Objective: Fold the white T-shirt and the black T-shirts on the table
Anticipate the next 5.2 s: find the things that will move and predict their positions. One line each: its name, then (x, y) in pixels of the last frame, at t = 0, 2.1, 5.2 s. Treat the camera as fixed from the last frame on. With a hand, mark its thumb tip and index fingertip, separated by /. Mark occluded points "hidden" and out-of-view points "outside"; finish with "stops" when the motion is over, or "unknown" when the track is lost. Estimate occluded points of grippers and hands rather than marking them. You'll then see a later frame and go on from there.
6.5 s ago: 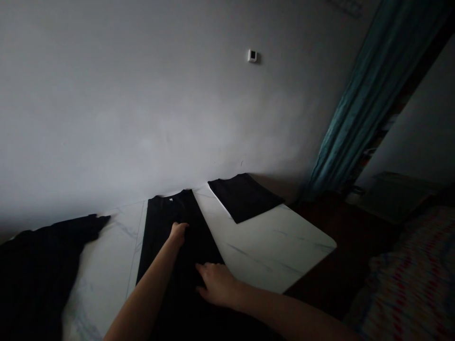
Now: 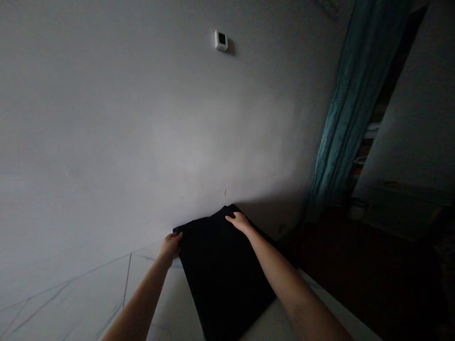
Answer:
black T-shirt: (224, 270) (222, 294) (222, 294)
right hand: (224, 216)/(225, 216) outside (162, 262)/(178, 244)

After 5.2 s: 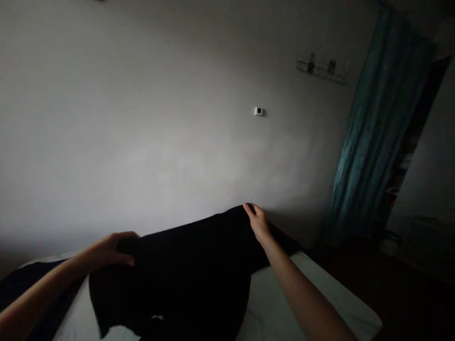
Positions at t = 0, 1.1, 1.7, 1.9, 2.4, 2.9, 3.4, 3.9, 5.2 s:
black T-shirt: (181, 279) (161, 296) (147, 297) (160, 284) (167, 280) (139, 305) (157, 313) (177, 298) (172, 281)
right hand: (245, 204)/(243, 206) (197, 230)/(199, 234) (188, 250)/(190, 247) (184, 260)/(191, 245) (182, 263)/(178, 251) (188, 253)/(184, 256) (194, 250)/(200, 256) (165, 276)/(173, 288) (186, 237)/(188, 247)

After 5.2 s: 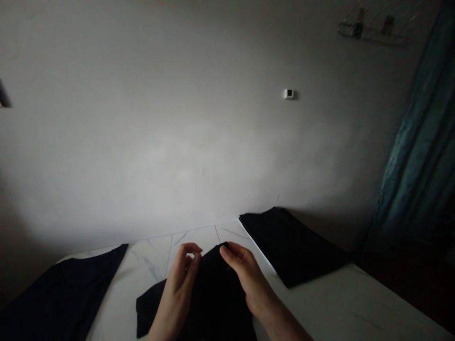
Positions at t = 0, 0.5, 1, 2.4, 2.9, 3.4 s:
black T-shirt: (206, 305) (209, 304) (208, 305) (178, 274) (155, 244) (157, 240)
right hand: (219, 247)/(220, 259) (222, 252)/(228, 262) (215, 262)/(234, 264) (244, 229)/(242, 223) (271, 165)/(261, 166) (255, 100)/(257, 111)

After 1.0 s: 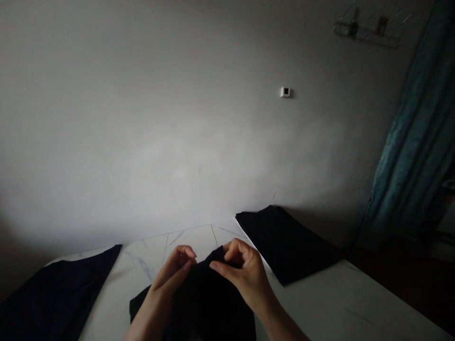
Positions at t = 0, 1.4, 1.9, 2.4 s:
black T-shirt: (203, 308) (172, 276) (146, 247) (148, 242)
right hand: (210, 263)/(229, 264) (240, 228)/(238, 222) (267, 163)/(257, 165) (251, 96)/(253, 108)

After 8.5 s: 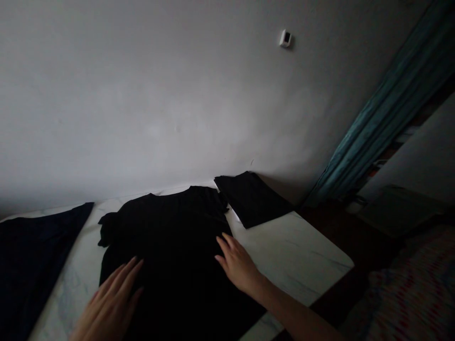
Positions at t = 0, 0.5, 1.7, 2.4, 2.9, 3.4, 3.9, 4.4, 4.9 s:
black T-shirt: (178, 270) (178, 270) (174, 239) (177, 267) (177, 267) (177, 267) (177, 243) (178, 242) (175, 264)
left hand: (151, 281)/(155, 254) (152, 257)/(158, 243) (135, 197)/(134, 198) (142, 225)/(145, 216) (152, 274)/(158, 253) (140, 226)/(145, 220) (140, 201)/(140, 201) (139, 194)/(140, 193) (134, 242)/(144, 233)
right hand: (215, 257)/(213, 240) (187, 244)/(190, 227) (202, 187)/(202, 187) (193, 209)/(200, 201) (182, 260)/(182, 240) (194, 208)/(192, 204) (196, 191)/(195, 189) (199, 185)/(198, 186) (192, 219)/(197, 208)

